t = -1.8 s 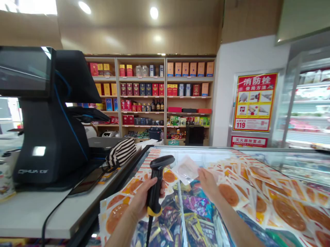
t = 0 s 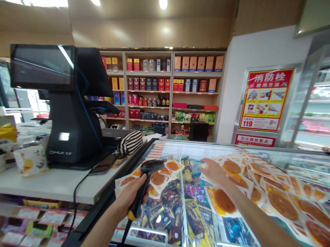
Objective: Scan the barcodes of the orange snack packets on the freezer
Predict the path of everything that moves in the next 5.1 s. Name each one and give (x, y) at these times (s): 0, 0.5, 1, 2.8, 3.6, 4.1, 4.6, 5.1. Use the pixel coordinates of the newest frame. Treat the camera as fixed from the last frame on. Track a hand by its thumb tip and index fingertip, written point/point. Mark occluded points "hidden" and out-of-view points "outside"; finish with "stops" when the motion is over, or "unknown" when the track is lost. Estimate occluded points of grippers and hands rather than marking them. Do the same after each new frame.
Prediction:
black and yellow barcode scanner: (144, 183) (139, 188) (142, 186) (150, 172) (142, 180) (161, 186) (161, 181) (159, 172)
orange snack packet: (174, 166) (172, 167) (183, 161) (207, 174) hidden hidden hidden hidden
orange snack packet: hidden hidden hidden (163, 169) (163, 170) (202, 157) (220, 150) (231, 163)
left hand: (147, 174)/(149, 184) (143, 178)/(144, 189) (146, 178)/(148, 189) (152, 162)/(155, 173) (146, 168)/(148, 179) (163, 175)/(167, 186) (164, 171)/(166, 180) (162, 161)/(164, 173)
right hand: (205, 169)/(201, 162) (177, 176)/(172, 168) (191, 160)/(191, 163) (206, 165)/(203, 163) (171, 168)/(168, 170) (211, 159)/(206, 160) (227, 155)/(224, 152) (236, 167)/(229, 161)

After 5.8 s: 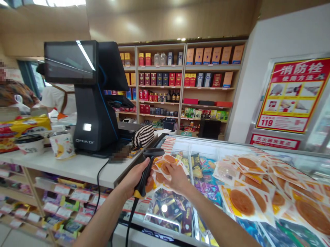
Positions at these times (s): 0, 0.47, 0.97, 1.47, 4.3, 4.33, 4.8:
black and yellow barcode scanner: (147, 169) (164, 172) (184, 177) (181, 170) (183, 173) (181, 172) (172, 167)
orange snack packet: (167, 167) (199, 156) (211, 156) (234, 149) hidden hidden hidden
orange snack packet: hidden hidden hidden hidden (227, 147) (230, 147) (244, 160)
left hand: (150, 159)/(152, 172) (167, 162)/(168, 172) (187, 166)/(191, 176) (185, 160)/(185, 170) (186, 163)/(188, 173) (184, 162)/(186, 172) (174, 158)/(177, 168)
right hand: (165, 177)/(164, 165) (208, 156)/(203, 155) (221, 155)/(216, 152) (244, 151)/(238, 146) (234, 153)/(229, 153) (237, 152)/(233, 153) (255, 165)/(249, 161)

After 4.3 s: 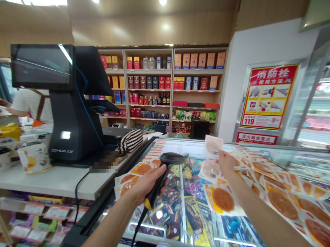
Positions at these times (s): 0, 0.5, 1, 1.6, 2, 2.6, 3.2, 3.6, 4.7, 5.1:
black and yellow barcode scanner: (162, 176) (155, 172) (150, 173) (143, 176) (158, 175) (158, 175) (150, 174) (131, 179) (133, 178) (159, 185)
orange snack packet: (213, 147) (226, 159) (228, 159) (228, 159) (228, 159) hidden hidden hidden hidden hidden
orange snack packet: hidden hidden (159, 164) (182, 156) (196, 155) (215, 146) (233, 161) stops
orange snack packet: hidden hidden hidden hidden hidden hidden hidden hidden (173, 154) (195, 152)
left hand: (165, 166)/(168, 176) (158, 162)/(160, 172) unknown
right hand: (220, 151)/(216, 152) (236, 163)/(231, 159) (175, 166)/(173, 159) (190, 158)/(187, 157) (203, 161)/(202, 159) (221, 154)/(218, 152) (237, 163)/(236, 156) (179, 174)/(177, 165) (179, 157)/(176, 158) (202, 156)/(201, 156)

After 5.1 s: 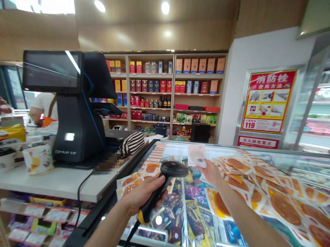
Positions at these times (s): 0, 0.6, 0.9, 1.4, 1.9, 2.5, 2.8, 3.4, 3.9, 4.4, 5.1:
black and yellow barcode scanner: (162, 187) (173, 186) (173, 186) (172, 183) (155, 179) (128, 187) (120, 192) (130, 191) (163, 180) (166, 181) (163, 179)
orange snack packet: (196, 155) (205, 155) (209, 154) (209, 156) (234, 164) (238, 164) (238, 164) (238, 164) (238, 164) (238, 164) hidden
orange snack packet: (163, 180) (163, 180) (163, 180) (163, 180) (163, 180) (160, 180) (160, 180) (171, 171) (202, 161) (205, 163) (243, 149)
left hand: (165, 176)/(167, 187) (176, 174)/(179, 189) (177, 174)/(180, 185) (177, 172)/(179, 183) (160, 169)/(161, 177) (133, 175)/(134, 191) (125, 179)/(127, 193) (134, 179)/(137, 194) (167, 168)/(171, 179) (170, 168)/(175, 177) (167, 168)/(169, 178)
right hand: (204, 159)/(203, 159) (211, 160)/(210, 158) (215, 161)/(214, 158) (215, 164)/(213, 160) (242, 161)/(237, 156) (161, 194)/(162, 175) (162, 193)/(163, 175) (177, 173)/(175, 173) (212, 162)/(209, 166) (215, 165)/(212, 168) (248, 152)/(246, 148)

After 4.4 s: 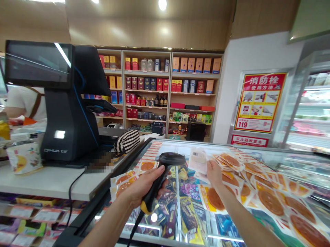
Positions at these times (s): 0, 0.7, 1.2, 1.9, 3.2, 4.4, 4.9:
black and yellow barcode scanner: (160, 178) (157, 176) (139, 177) (113, 192) (158, 182) (105, 192) (113, 187)
orange snack packet: (199, 161) (235, 146) (221, 160) hidden hidden hidden hidden
orange snack packet: (158, 173) (158, 173) (158, 173) (157, 176) (212, 146) hidden hidden
orange snack packet: (147, 166) (147, 166) (147, 166) (147, 166) (147, 166) (144, 167) (159, 161)
left hand: (164, 165)/(169, 174) (161, 165)/(163, 175) (143, 166)/(145, 177) (119, 178)/(121, 189) (163, 170)/(164, 182) (113, 177)/(115, 189) (120, 174)/(123, 186)
right hand: (209, 162)/(206, 165) (240, 150)/(237, 146) (219, 159)/(216, 155) (163, 180)/(162, 177) (221, 154)/(219, 150) (154, 175)/(152, 166) (171, 162)/(170, 163)

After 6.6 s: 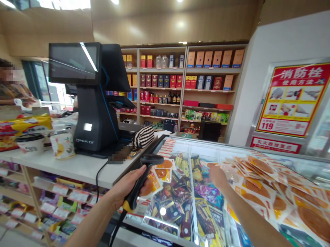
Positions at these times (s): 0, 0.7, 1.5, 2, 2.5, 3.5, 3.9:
black and yellow barcode scanner: (142, 178) (131, 183) (175, 187) (172, 182) (147, 180) (134, 180) (144, 178)
orange snack packet: hidden hidden (209, 157) (207, 156) (207, 159) (207, 166) (207, 166)
left hand: (147, 166)/(148, 181) (137, 171)/(139, 182) (181, 173)/(182, 186) (178, 169)/(178, 183) (153, 166)/(153, 184) (137, 168)/(141, 178) (149, 165)/(152, 178)

